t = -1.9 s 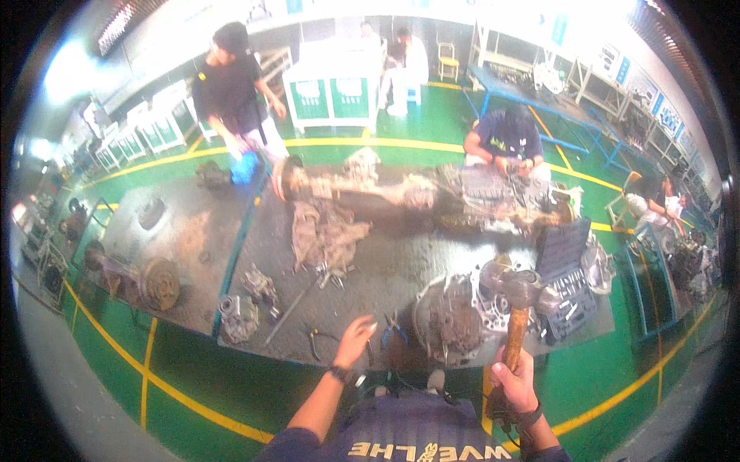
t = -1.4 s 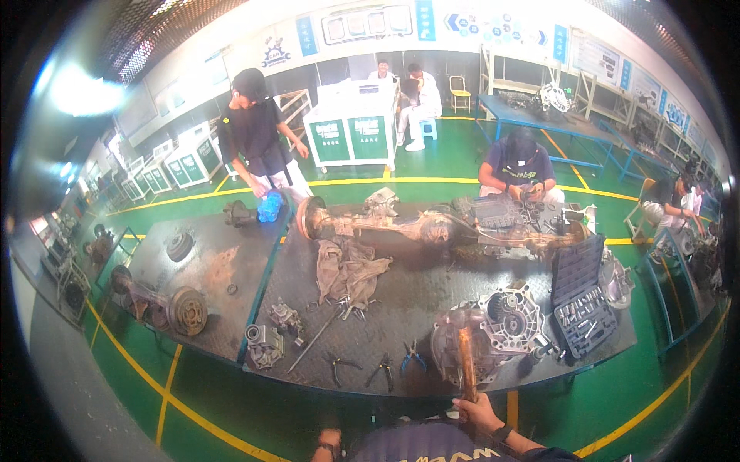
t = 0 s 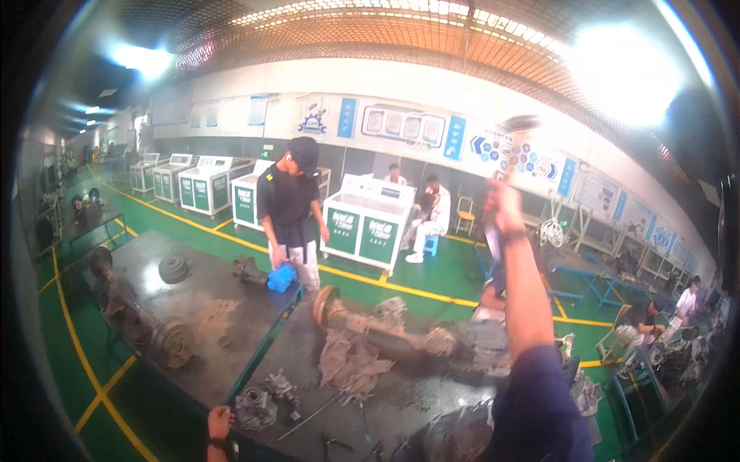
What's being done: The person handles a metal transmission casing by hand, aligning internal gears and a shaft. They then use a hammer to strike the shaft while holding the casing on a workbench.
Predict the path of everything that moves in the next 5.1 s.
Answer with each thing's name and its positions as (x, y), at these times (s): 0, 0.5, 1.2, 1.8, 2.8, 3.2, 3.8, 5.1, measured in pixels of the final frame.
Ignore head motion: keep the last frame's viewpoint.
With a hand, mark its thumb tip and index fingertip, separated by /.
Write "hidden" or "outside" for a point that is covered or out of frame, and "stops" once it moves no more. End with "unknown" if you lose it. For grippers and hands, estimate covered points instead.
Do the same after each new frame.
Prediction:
wooden-handled hammer: (509, 167) (339, 425) (392, 413) (384, 421) (392, 428) stops
left hand: (224, 417)/(228, 418) outside outside unknown
right hand: (485, 189)/(480, 195) (344, 445)/(352, 447) (390, 434)/(393, 434) (387, 450)/(392, 446) outside outside outside (515, 429)/(514, 431)

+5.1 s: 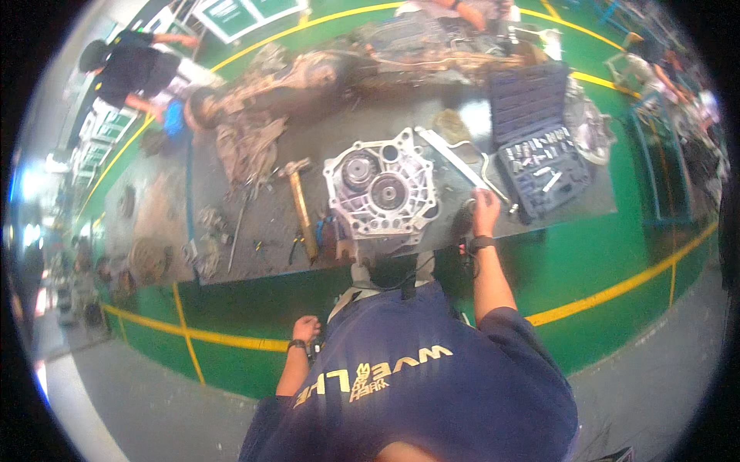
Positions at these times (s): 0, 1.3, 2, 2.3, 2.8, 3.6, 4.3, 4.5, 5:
splined shaft with gear: (467, 215) (477, 221) (382, 193) (382, 193) (383, 194) (374, 193) (377, 194) (381, 194) (382, 191)
left hand: (315, 319)/(317, 319) (319, 294)/(321, 293) (318, 308)/(321, 309) (321, 303)/(325, 302) (326, 309)/(329, 309) (327, 311)/(330, 311) (326, 309)/(329, 310) (326, 309)/(329, 309) (321, 307)/(324, 306)
right hand: (475, 192)/(477, 192) (549, 237)/(541, 254) (412, 184)/(434, 201) (416, 184)/(438, 200) (421, 184)/(436, 201) (396, 188)/(419, 196) (395, 183)/(419, 192) (402, 172)/(421, 193) (386, 177)/(400, 196)

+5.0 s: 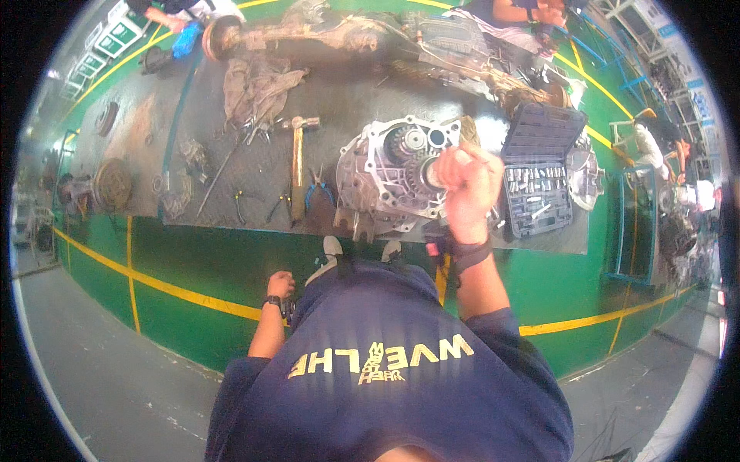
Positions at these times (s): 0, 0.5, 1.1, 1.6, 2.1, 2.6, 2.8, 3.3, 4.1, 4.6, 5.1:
left hand: (289, 275)/(292, 274) (309, 197)/(310, 187) (383, 150)/(376, 120) (325, 175)/(314, 151) (310, 239)/(299, 224) (299, 245)/(290, 232) (301, 240)/(292, 225) (307, 238)/(298, 223) (326, 243)/(321, 222) (383, 200)/(348, 155) (388, 206)/(353, 158)
right hand: (454, 161)/(457, 183) (484, 200)/(477, 190) (493, 215)/(487, 211) (481, 207)/(475, 204) (541, 176)/(536, 106) (439, 142)/(430, 112) (422, 145)/(421, 115) (420, 140)/(421, 116) (501, 179)/(498, 160) (417, 206)/(462, 177) (423, 207)/(456, 172)

